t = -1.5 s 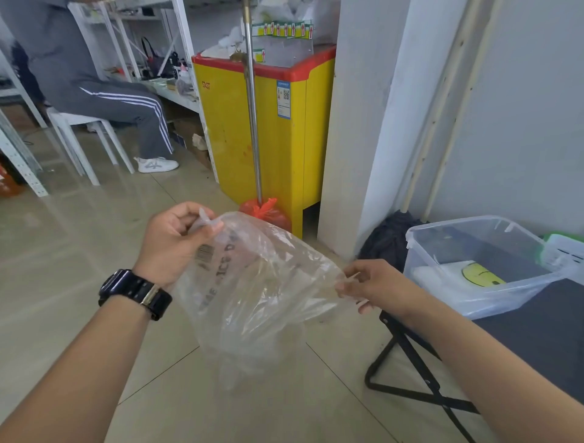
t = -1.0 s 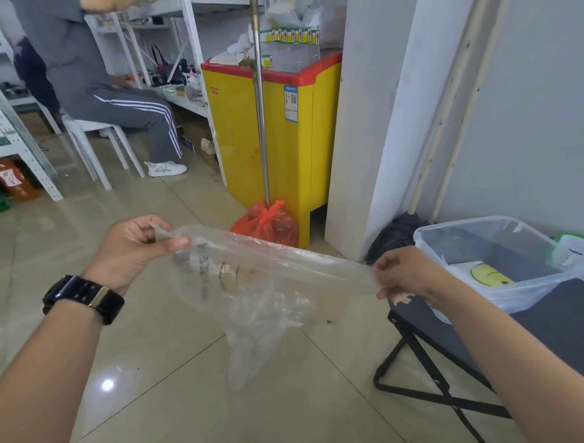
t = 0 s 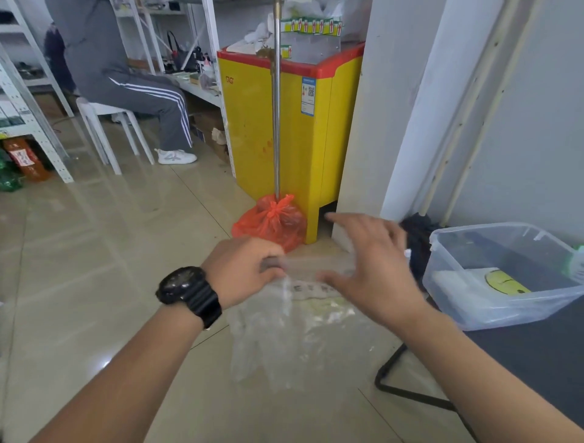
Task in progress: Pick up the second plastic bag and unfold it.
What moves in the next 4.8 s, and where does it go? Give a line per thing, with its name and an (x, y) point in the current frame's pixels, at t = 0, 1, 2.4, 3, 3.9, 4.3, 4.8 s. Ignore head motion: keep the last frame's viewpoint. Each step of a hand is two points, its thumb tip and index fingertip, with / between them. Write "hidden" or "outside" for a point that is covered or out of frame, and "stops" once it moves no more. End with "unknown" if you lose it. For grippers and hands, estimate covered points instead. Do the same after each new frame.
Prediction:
clear smiley-face plastic bag: (315, 306) (356, 265) (327, 235) (293, 267) (304, 289) (303, 292) (308, 268)
left hand: (290, 266)/(285, 269) (275, 274)/(273, 278) (264, 234)/(268, 238) (230, 245)/(232, 233) (244, 243)/(245, 252) (245, 244)/(246, 242) (240, 247)/(242, 240)
right hand: (317, 271)/(325, 220) (419, 220)/(414, 214) (425, 203)/(457, 204) (351, 259)/(350, 240) (370, 257)/(366, 262) (362, 257)/(367, 242) (378, 246)/(376, 237)

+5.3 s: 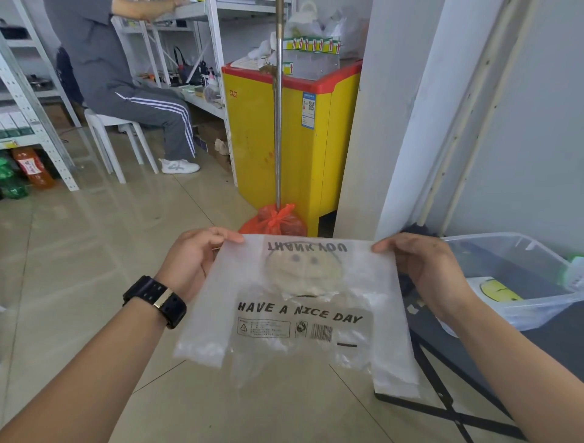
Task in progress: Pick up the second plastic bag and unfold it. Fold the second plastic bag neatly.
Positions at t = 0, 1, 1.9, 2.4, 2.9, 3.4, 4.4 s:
clear smiley-face plastic bag: (303, 297) (326, 292) (301, 299) (307, 304) (293, 282) (298, 312) (316, 281)
left hand: (226, 236)/(242, 242) (309, 277)/(303, 276) (279, 257)/(291, 255) (289, 256)/(287, 258) (269, 244)/(266, 246) (282, 254)/(291, 265) (301, 250)/(305, 236)
right hand: (391, 241)/(375, 251) (352, 253)/(350, 246) (329, 305)/(328, 273) (346, 272)/(344, 253) (361, 250)/(351, 245) (323, 285)/(328, 252) (336, 260)/(331, 251)

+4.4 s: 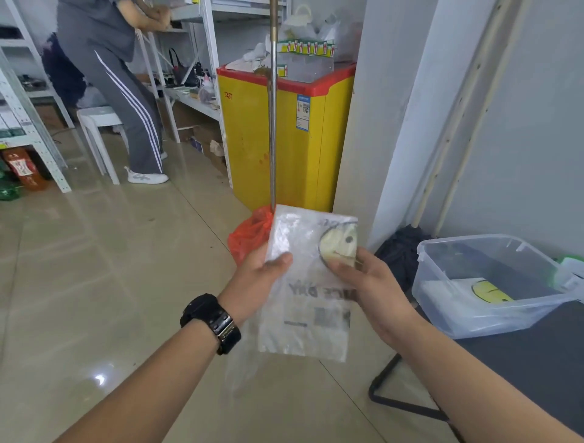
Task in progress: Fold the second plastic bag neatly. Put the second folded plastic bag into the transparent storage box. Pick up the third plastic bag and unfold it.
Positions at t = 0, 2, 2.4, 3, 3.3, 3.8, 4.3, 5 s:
clear smiley-face plastic bag: (308, 283) (336, 276) (333, 276) (328, 276) (322, 280) (482, 280) (473, 290) (473, 290)
clear smiley-face plastic bag: (242, 365) (242, 365) (242, 365) (242, 365) (242, 365) (242, 365) (242, 365) (239, 329)
left hand: (294, 252)/(298, 238) (335, 241)/(341, 228) unknown
right hand: (329, 262)/(324, 253) (344, 249)/(333, 232) unknown

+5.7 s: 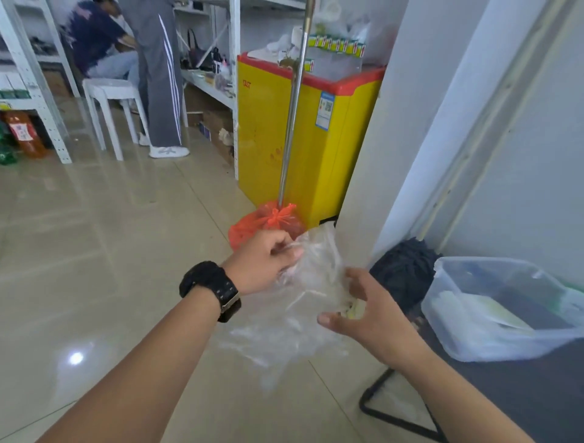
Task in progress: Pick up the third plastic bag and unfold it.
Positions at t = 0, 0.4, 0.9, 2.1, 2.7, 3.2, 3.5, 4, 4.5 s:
clear smiley-face plastic bag: (297, 306) (384, 305) (480, 313) (331, 263) (392, 315) (392, 326) (428, 297) (442, 306) (498, 338)
left hand: (302, 249)/(291, 263) (291, 233)/(287, 240) (297, 254)/(303, 261) (199, 185)/(209, 179) (276, 264)/(275, 269) (321, 271)/(319, 274) (277, 259)/(271, 253) (221, 251)/(224, 251) (331, 282)/(329, 256)
right hand: (313, 313)/(335, 270) (368, 290)/(369, 293) (412, 249)/(413, 256) (384, 297)/(387, 292) (377, 261)/(381, 256) (318, 279)/(321, 269) (397, 236)/(393, 241) (447, 241)/(448, 242) (365, 248)/(354, 267)

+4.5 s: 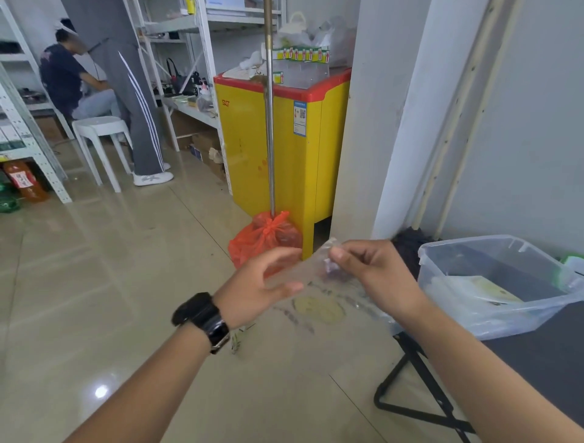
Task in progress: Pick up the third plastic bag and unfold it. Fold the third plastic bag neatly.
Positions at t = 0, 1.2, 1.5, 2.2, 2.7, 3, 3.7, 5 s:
clear smiley-face plastic bag: (319, 311) (283, 282) (289, 296) (292, 307) (290, 295) (287, 291) (289, 305) (325, 351)
left hand: (307, 284)/(305, 259) (234, 270)/(222, 255) (211, 277)/(239, 267) (231, 260)/(234, 266) (225, 253)/(233, 246) (218, 247)/(235, 241) (230, 269)/(231, 275) (303, 286)/(302, 269)
right hand: (333, 247)/(326, 266) (335, 285)/(352, 256) (362, 288)/(339, 271) (351, 273)/(355, 269) (355, 267)/(353, 253) (357, 266)/(352, 255) (353, 278)/(352, 277) (301, 302)/(305, 307)

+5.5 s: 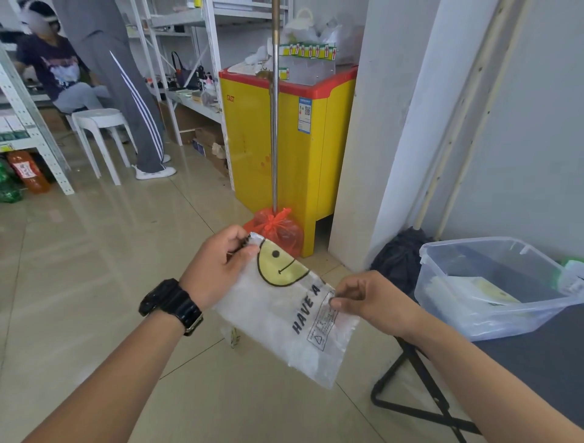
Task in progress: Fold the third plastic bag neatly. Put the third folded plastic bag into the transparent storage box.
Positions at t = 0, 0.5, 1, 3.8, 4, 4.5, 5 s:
clear smiley-face plastic bag: (287, 306) (315, 291) (308, 280) (342, 293) (342, 285) (355, 284) (476, 258)
left hand: (257, 246)/(249, 254) (302, 262)/(303, 253) (280, 272)/(293, 253) (363, 256)/(370, 252) (348, 264)/(373, 258) (344, 264)/(351, 264) (317, 254)/(328, 262)
right hand: (324, 300)/(327, 306) (332, 277)/(328, 273) (346, 277)/(334, 271) (343, 256)/(348, 239) (352, 258)/(348, 246) (385, 261)/(379, 265) (527, 258)/(524, 266)

